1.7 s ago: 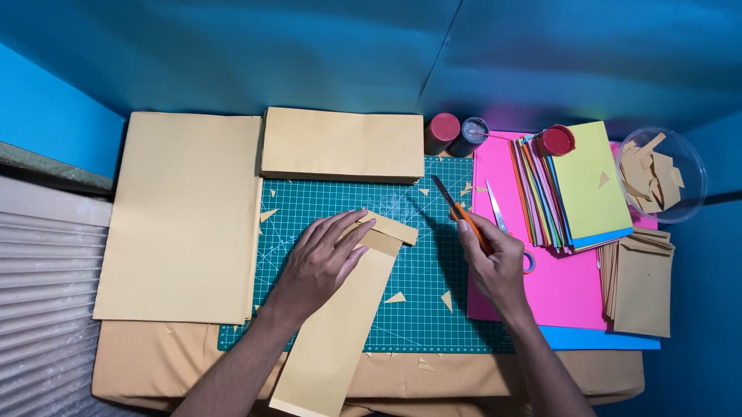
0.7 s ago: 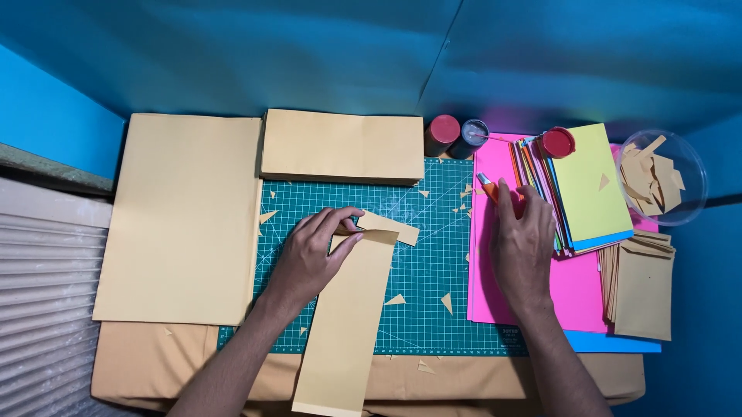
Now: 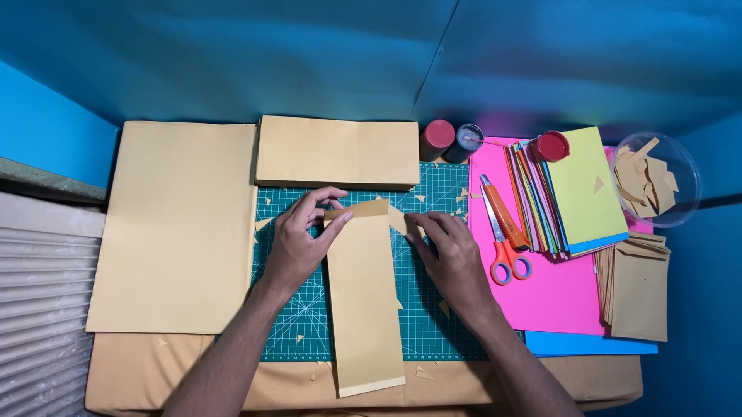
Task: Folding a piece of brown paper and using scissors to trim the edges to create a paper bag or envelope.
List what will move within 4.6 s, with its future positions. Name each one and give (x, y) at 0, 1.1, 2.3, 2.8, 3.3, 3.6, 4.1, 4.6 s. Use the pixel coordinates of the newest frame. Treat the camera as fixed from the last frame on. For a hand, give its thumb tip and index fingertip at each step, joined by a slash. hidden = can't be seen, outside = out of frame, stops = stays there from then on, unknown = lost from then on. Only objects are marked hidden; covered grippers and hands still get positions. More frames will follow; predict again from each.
long brown paper envelope: (364, 298) (368, 301) (369, 297) (373, 299) (374, 306) (372, 312) (382, 301) (384, 272)
small brown paper strip: (401, 222) (640, 170) stops
left hand: (348, 219)/(343, 194) (353, 225)/(348, 199) (362, 226)/(361, 204) (360, 221)/(358, 210) (366, 226)/(368, 220) (371, 230)/(372, 226) (355, 223)/(357, 217) (345, 211)/(346, 204)
right hand: (414, 236)/(408, 215) (650, 180)/(663, 176) (390, 220)/(388, 205) (395, 232)/(387, 200) (383, 226)/(380, 219) (381, 230)/(377, 224) (397, 219)/(395, 212) (390, 225)/(385, 217)

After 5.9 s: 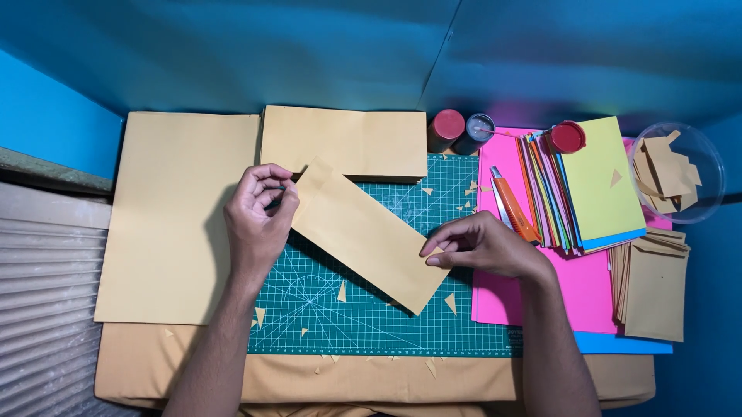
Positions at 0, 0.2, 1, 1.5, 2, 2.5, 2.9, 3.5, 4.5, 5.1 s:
long brown paper envelope: (369, 236) (374, 217) (385, 221) (386, 289) (387, 300) (385, 301) (382, 300) (380, 305) (398, 300) (401, 296)
left hand: (291, 190)/(285, 175) (287, 200)/(284, 150) (326, 239)/(324, 228) (364, 231)/(365, 207) (370, 225)/(372, 215) (376, 231)/(378, 212) (370, 227)/(372, 214) (378, 227)/(382, 223) (363, 228)/(367, 223) (359, 223)/(362, 220)
right hand: (429, 264)/(421, 254) (437, 225)/(435, 189) (439, 206)/(442, 190) (405, 223)/(396, 202) (396, 230)/(389, 213) (398, 228)/(393, 210) (403, 228)/(395, 212) (394, 227)/(389, 224) (403, 218)/(401, 218) (413, 210)/(409, 212)

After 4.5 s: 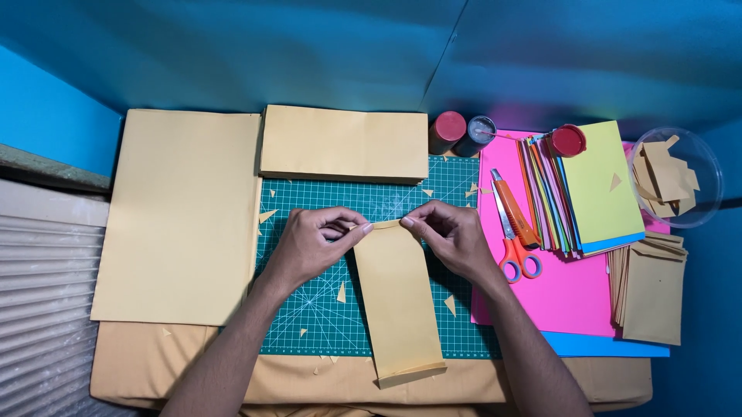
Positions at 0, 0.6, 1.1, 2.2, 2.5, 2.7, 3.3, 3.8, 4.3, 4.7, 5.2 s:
long brown paper envelope: (399, 301) (402, 297) (363, 235) (372, 163) (351, 150) (342, 145) (330, 136) (327, 136) (297, 124) (280, 119) (274, 118)
orange-handled scissors: (511, 240) (511, 240) (511, 240) (511, 240) (511, 240) (511, 240) (511, 240) (490, 222) (435, 211) (417, 229) (421, 229)
left hand: (365, 228)/(368, 223) (361, 224)/(364, 220) (354, 212)/(342, 205) (369, 223)/(365, 215) (379, 235)/(378, 209) (377, 237)/(381, 213) (373, 233)/(370, 208) (372, 226)/(373, 207) (365, 219)/(366, 200) (359, 214)/(359, 195) (358, 212)/(355, 192)
right hand: (405, 219)/(402, 219) (415, 211)/(411, 213) (395, 241)/(391, 227) (400, 230)/(391, 214) (401, 238)/(398, 211) (400, 235)/(399, 207) (502, 271)/(538, 246) (478, 247)/(482, 229) (451, 206)/(422, 227) (432, 254)/(403, 217) (410, 270)/(401, 228)

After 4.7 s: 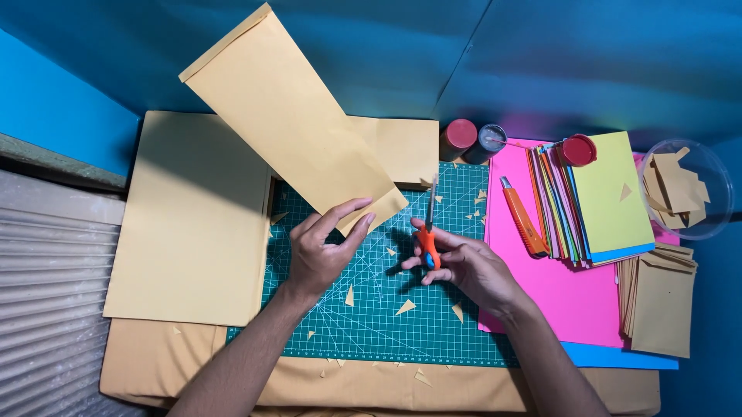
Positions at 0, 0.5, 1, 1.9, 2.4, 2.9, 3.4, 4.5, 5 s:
long brown paper envelope: (297, 124) (291, 122) (293, 127) (306, 131) (305, 131) (306, 131) (304, 131) (349, 159) (406, 156)
orange-handled scissors: (427, 234) (431, 234) (413, 243) (411, 241) (410, 240) (410, 240) (417, 237) (464, 222) (452, 227)
left hand: (370, 218)/(371, 200) (369, 217)/(367, 196) (376, 220)/(370, 196) (383, 227)/(378, 199) (383, 229)/(378, 201) (381, 227)/(376, 199) (381, 229)/(376, 203) (381, 253)/(388, 220) (381, 254)/(382, 204)
right hand: (442, 259)/(413, 222) (419, 275)/(410, 233) (401, 272)/(396, 261) (398, 272)/(396, 257) (396, 275)/(396, 262) (396, 279)/(397, 268) (398, 271)/(400, 262) (421, 240)/(435, 227) (417, 253)/(422, 237)

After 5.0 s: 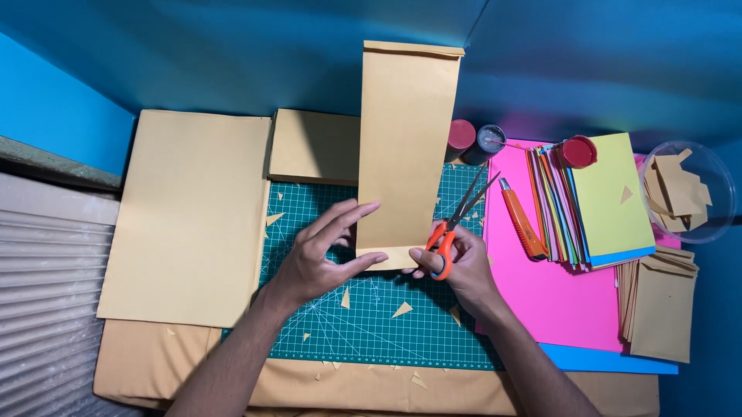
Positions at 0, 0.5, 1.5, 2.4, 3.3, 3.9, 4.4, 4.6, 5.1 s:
long brown paper envelope: (403, 156) (368, 138) (382, 149) (391, 156) (394, 157) (388, 156) (415, 211) (423, 221) (387, 303)
orange-handled scissors: (450, 228) (439, 266) (414, 299) (411, 299) (411, 298) (481, 273) (483, 202) (480, 203) (526, 197)
left hand: (377, 255)/(378, 205) (372, 256)/(363, 200) (386, 290)/(373, 204) (386, 289)/(378, 206) (385, 289)/(380, 207) (375, 252)/(380, 210) (392, 279)/(402, 246) (391, 282)/(405, 255) (327, 287)/(357, 303)
right hand: (414, 255)/(420, 239) (432, 300)/(439, 301) (422, 344)/(419, 332) (417, 345)/(431, 332) (415, 345)/(434, 331) (473, 314)/(477, 303) (448, 222)/(453, 209) (444, 222)/(449, 215) (486, 214)/(489, 197)

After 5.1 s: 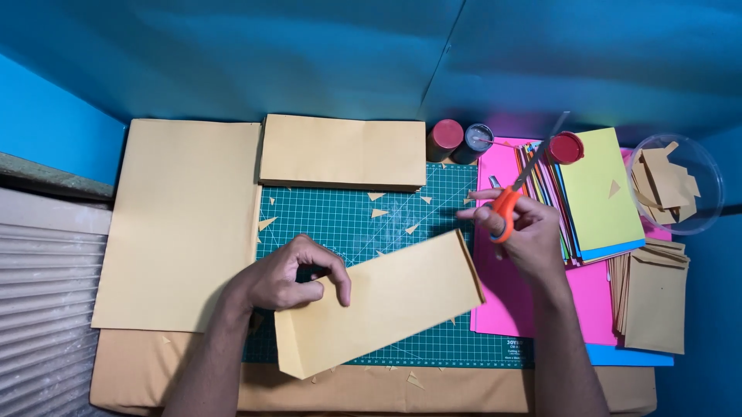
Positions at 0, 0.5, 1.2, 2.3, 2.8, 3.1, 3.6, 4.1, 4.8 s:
long brown paper envelope: (378, 303) (375, 313) (374, 190) (279, 154) (277, 158) (283, 159) (289, 159) (293, 160) (303, 159)
orange-handled scissors: (512, 193) (427, 255) (448, 215) (414, 250) (399, 261) (400, 259) (401, 260) (402, 260) (425, 256)
left hand: (317, 289)/(348, 304) (331, 251)/(369, 268) (370, 242)/(325, 184) (363, 234)/(361, 211) (362, 233)/(357, 212) (366, 236)/(362, 211) (366, 238)/(362, 213) (364, 239)/(362, 216) (368, 246)/(371, 222)
right hand: (474, 211)/(477, 195) (421, 295)/(418, 282) (415, 238)/(420, 223) (391, 284)/(396, 278) (381, 298)/(383, 290) (380, 294)/(381, 286) (381, 295)/(385, 285) (382, 294)/(389, 287) (411, 289)/(418, 289)

